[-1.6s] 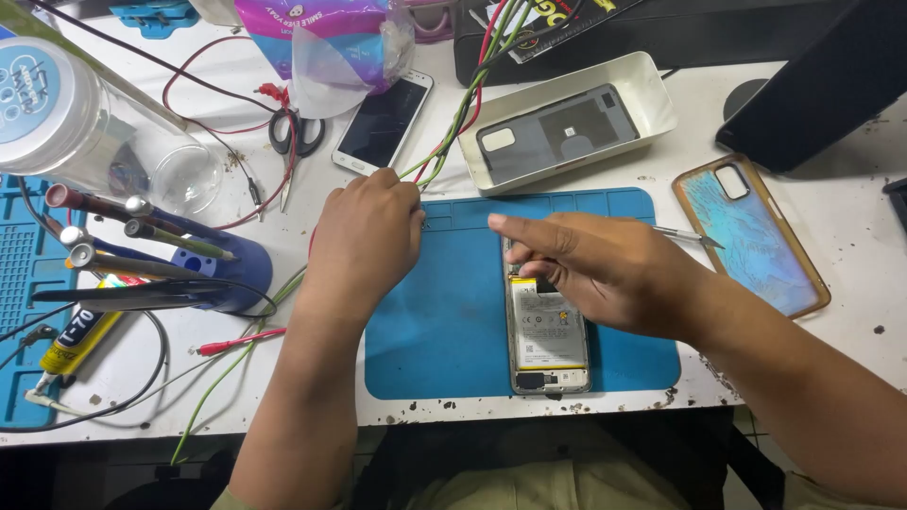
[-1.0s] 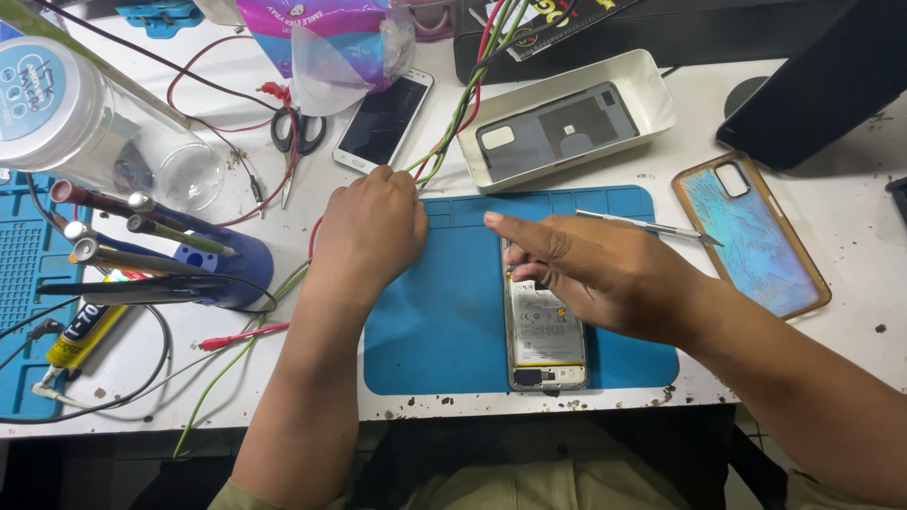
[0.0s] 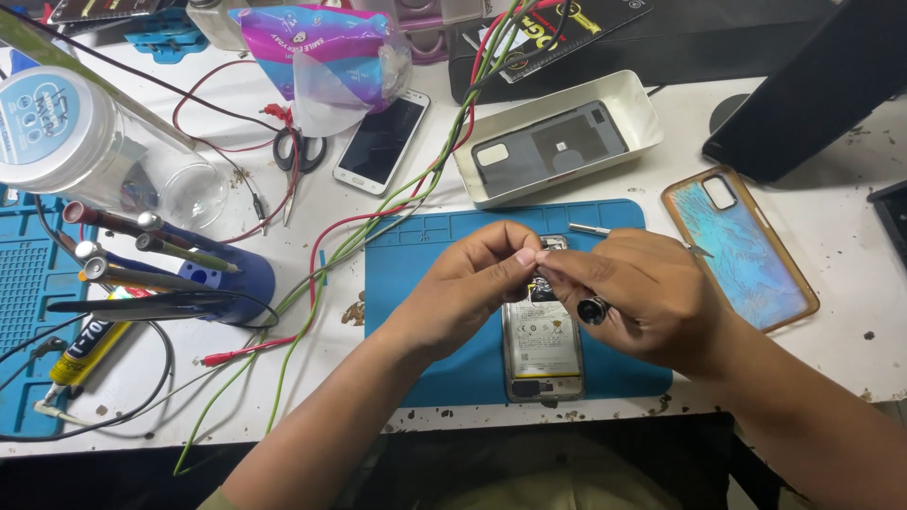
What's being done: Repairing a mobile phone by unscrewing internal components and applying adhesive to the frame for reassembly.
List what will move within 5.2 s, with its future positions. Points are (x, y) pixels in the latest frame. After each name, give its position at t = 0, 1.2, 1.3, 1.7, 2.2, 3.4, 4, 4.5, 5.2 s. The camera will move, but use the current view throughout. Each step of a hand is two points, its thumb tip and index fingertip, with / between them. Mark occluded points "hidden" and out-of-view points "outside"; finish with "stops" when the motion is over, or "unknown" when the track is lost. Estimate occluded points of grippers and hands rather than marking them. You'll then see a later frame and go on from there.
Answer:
gold precision screwdriver: (591, 307) (655, 252) (683, 243) (707, 248) (680, 269) (665, 251) (662, 261) (667, 262) (669, 261)
left hand: (533, 253)/(535, 266) (538, 266)/(534, 274) (538, 267)/(534, 275) (543, 273)/(546, 279) (551, 279)/(550, 283) (553, 293)/(556, 295) (548, 283)/(550, 289) (551, 285)/(555, 287) (551, 281)/(560, 281)
right hand: (554, 275)/(544, 252) (628, 267)/(587, 247) (663, 256)/(618, 259) (776, 253)/(704, 243) (731, 289)/(671, 266) (703, 251)/(658, 245) (671, 275)/(646, 264) (674, 276)/(651, 264) (680, 274)/(655, 262)

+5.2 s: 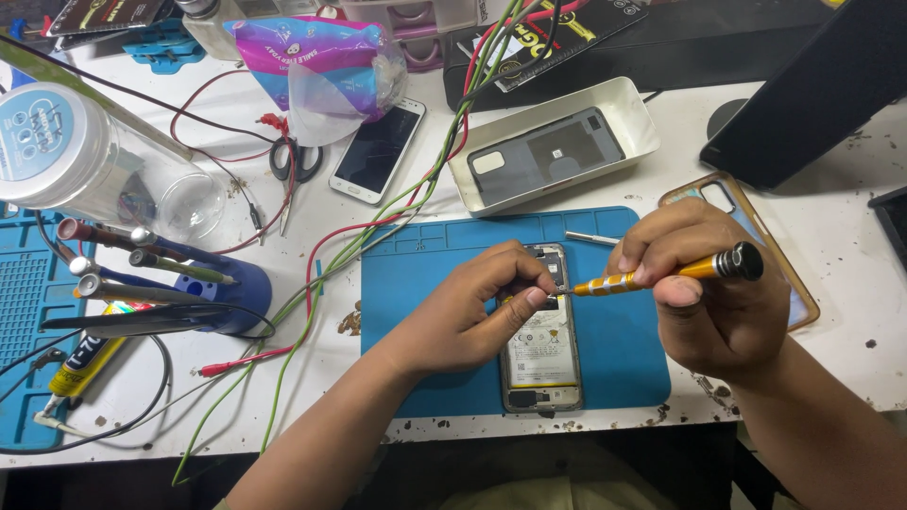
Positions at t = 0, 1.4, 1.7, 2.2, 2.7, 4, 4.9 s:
gold precision screwdriver: (659, 276) (578, 264) (576, 266) (562, 272) (552, 271) (552, 278) (553, 280)
left hand: (543, 294)/(553, 293) (487, 239)/(513, 234) (488, 240)/(514, 235) (491, 241)/(514, 237) (487, 239)/(514, 237) (481, 238)/(507, 234) (482, 236)/(508, 232)
right hand: (670, 291)/(646, 277) (551, 275)/(544, 277) (548, 277)/(541, 278) (541, 281)/(529, 272) (548, 276)/(518, 239) (543, 293)/(520, 251) (540, 291)/(512, 234)

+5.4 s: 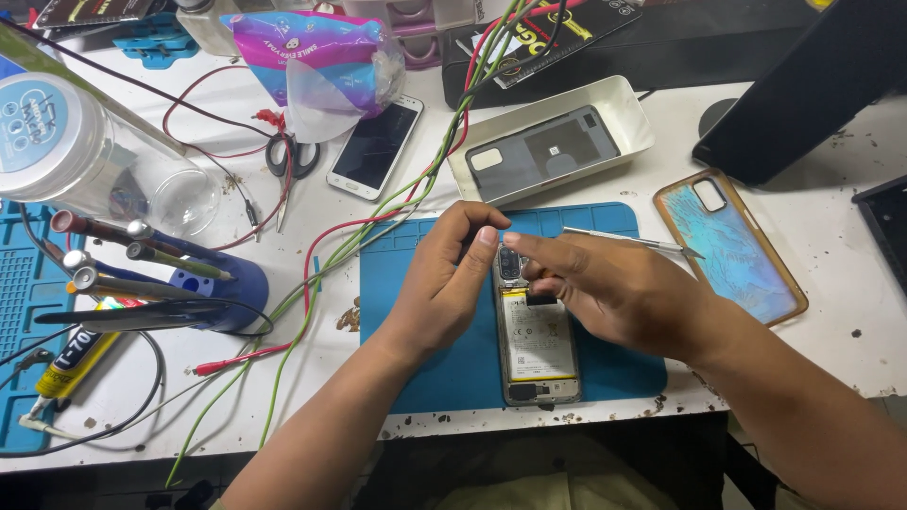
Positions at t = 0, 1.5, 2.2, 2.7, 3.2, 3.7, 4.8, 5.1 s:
gold precision screwdriver: hidden (624, 233) (642, 232) (646, 232) (600, 274) (604, 311) (690, 278) (690, 276)
left hand: (482, 225)/(506, 222) (402, 239)/(409, 253) (408, 241)/(403, 254) (411, 242)/(404, 246) (521, 234)/(517, 249) (551, 260)/(548, 265) (544, 271)/(548, 274) (553, 276)/(555, 282)
right hand: (543, 284)/(507, 232) (604, 267)/(626, 182) (612, 262)/(642, 181) (617, 263)/(648, 182) (590, 291)/(592, 217) (586, 275)/(571, 251) (720, 298)/(688, 264) (727, 296)/(689, 266)

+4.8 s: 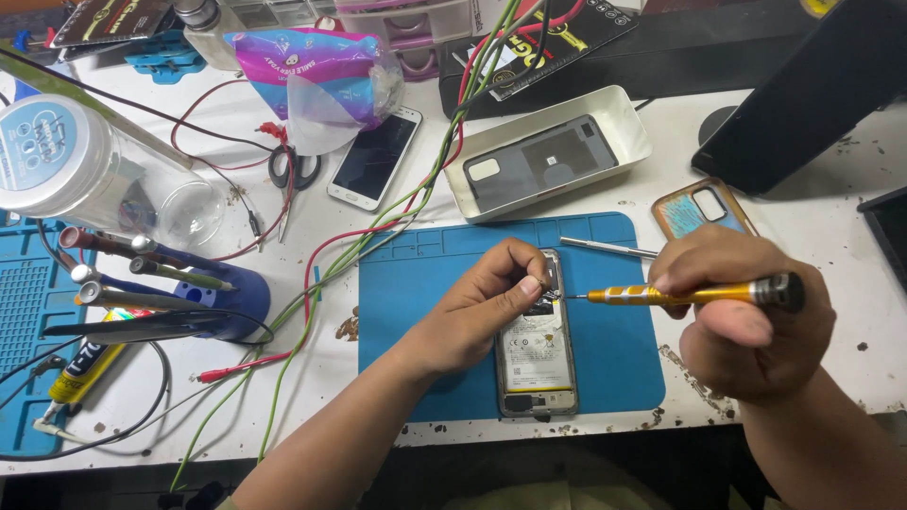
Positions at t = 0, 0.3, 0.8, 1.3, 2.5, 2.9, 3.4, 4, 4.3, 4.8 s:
gold precision screwdriver: (677, 295) (677, 292) (676, 292) (666, 280) (629, 258) (581, 246) (583, 246) (597, 392) stops
left hand: (534, 285)/(539, 287) (542, 291)/(545, 296) (546, 296)/(550, 304) (543, 292)/(548, 296) (464, 243)/(478, 213) (442, 233)/(471, 209) (439, 235)/(473, 212) (444, 242)/(477, 218) stops
right hand: (706, 316)/(676, 279) (712, 315)/(678, 282) (713, 310)/(668, 284) (679, 290)/(660, 268) (610, 272)/(613, 266) (555, 244)/(553, 247) (555, 249)/(557, 252) (583, 409)/(582, 391) (591, 405)/(592, 392) (586, 408)/(585, 396)

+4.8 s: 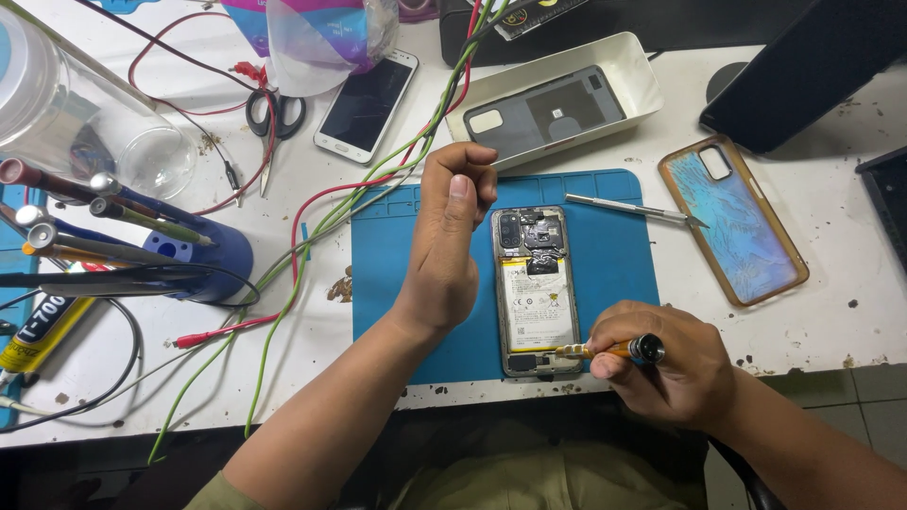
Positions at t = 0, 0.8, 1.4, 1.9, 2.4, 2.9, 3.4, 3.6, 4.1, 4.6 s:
gold precision screwdriver: (612, 350) (598, 369) hidden hidden hidden hidden hidden hidden (637, 354) (702, 287)
left hand: (462, 184)/(494, 162) (461, 185)/(494, 164) (459, 183)/(493, 163) (457, 184)/(493, 163) (455, 182)/(491, 161) (453, 182)/(490, 161) (454, 182)/(491, 161) (449, 183)/(487, 161) (400, 160)/(396, 160) (376, 210)/(391, 225)
right hand: (601, 362)/(598, 351) (569, 393)/(558, 356) (584, 390)/(563, 371) (590, 390)/(564, 368) (587, 380)/(566, 345) (572, 394)/(557, 339) (555, 382)/(552, 332) (585, 388)/(560, 349) (615, 384)/(625, 316) (695, 297)/(769, 227)

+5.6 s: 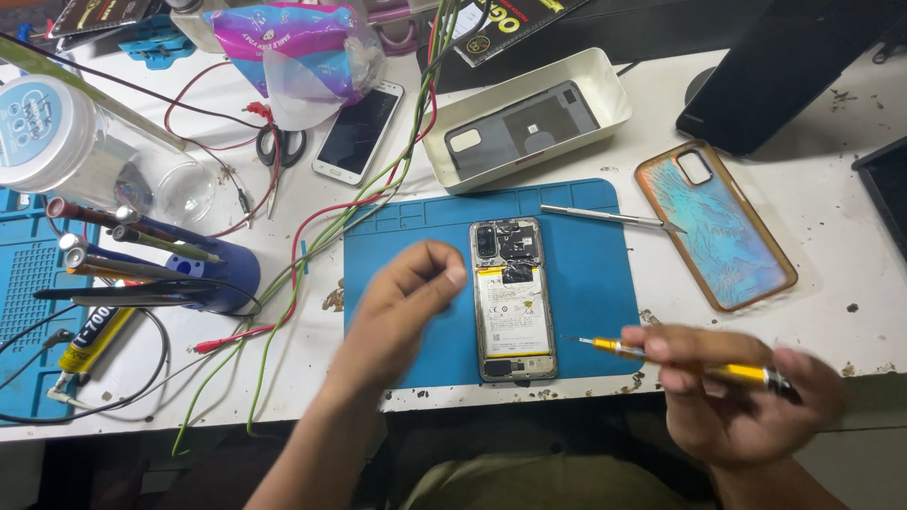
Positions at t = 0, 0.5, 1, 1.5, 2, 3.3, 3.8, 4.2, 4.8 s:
gold precision screwdriver: (687, 364) (672, 451) (674, 458) (682, 460) (683, 462) (657, 389) (644, 368) stops
left hand: (460, 274)/(460, 284) (554, 360)/(551, 368) (560, 367)/(559, 374) (565, 379)/(564, 382) (568, 384)/(564, 387) (465, 304)/(465, 293) (464, 311)/(466, 297) stops
right hand: (668, 378)/(774, 354) (659, 471)/(667, 440) (673, 458)/(680, 455) (680, 468)/(696, 453) (678, 475)/(695, 457) (641, 399)/(711, 360) (630, 380)/(682, 337) (624, 377)/(676, 332) (622, 376)/(674, 331)

